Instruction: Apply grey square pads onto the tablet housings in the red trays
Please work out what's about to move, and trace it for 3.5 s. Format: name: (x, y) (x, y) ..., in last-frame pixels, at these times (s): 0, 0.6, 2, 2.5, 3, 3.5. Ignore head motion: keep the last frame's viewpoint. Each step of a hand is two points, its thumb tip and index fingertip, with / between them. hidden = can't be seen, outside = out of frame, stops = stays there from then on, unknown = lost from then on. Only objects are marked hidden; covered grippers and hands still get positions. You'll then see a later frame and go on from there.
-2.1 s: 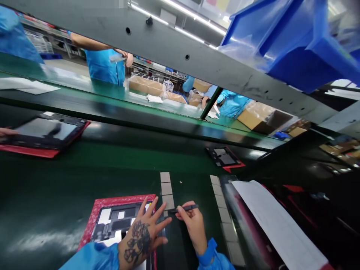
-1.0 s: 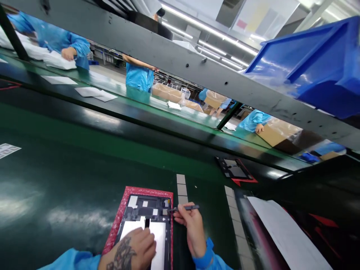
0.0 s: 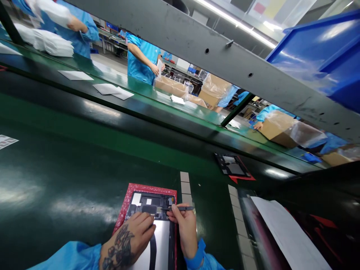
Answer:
black tweezers: (180, 208) (204, 206) (215, 209) (180, 205) (168, 204) (168, 203)
grey square pad: hidden (187, 205) (196, 204) (159, 204) (147, 202) (147, 202)
left hand: (150, 231)/(156, 230) (152, 237)/(165, 221) (196, 238)/(200, 213) (139, 201)/(147, 191) (136, 208)/(146, 199) (136, 207)/(146, 198)
right hand: (173, 204)/(175, 207) (197, 200)/(197, 202) (214, 205)/(214, 207) (178, 200)/(179, 200) (163, 199)/(165, 202) (162, 198)/(165, 202)

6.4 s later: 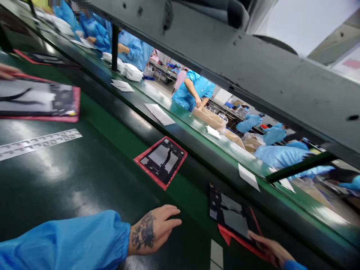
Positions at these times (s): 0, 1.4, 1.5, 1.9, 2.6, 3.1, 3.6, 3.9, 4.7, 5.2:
left hand: (167, 228)/(185, 224) outside outside (147, 264)/(156, 233) outside outside outside outside outside outside

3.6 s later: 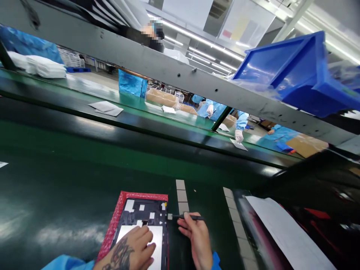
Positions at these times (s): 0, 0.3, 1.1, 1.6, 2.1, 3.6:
black tweezers: (188, 218) (173, 215) (170, 214) (194, 211) (199, 211) (159, 206)
grey square pad: (170, 217) (152, 216) (151, 216) (152, 216) hidden hidden
grey square pad: hidden hidden hidden hidden (182, 212) (139, 207)
left hand: (152, 252)/(154, 252) (140, 234)/(146, 235) (140, 231)/(147, 230) (143, 236)/(151, 231) (182, 245)/(188, 218) (131, 217)/(140, 209)
right hand: (186, 213)/(187, 216) (168, 211)/(170, 215) (165, 208)/(167, 213) (188, 205)/(189, 208) (196, 207)/(197, 210) (153, 202)/(157, 206)

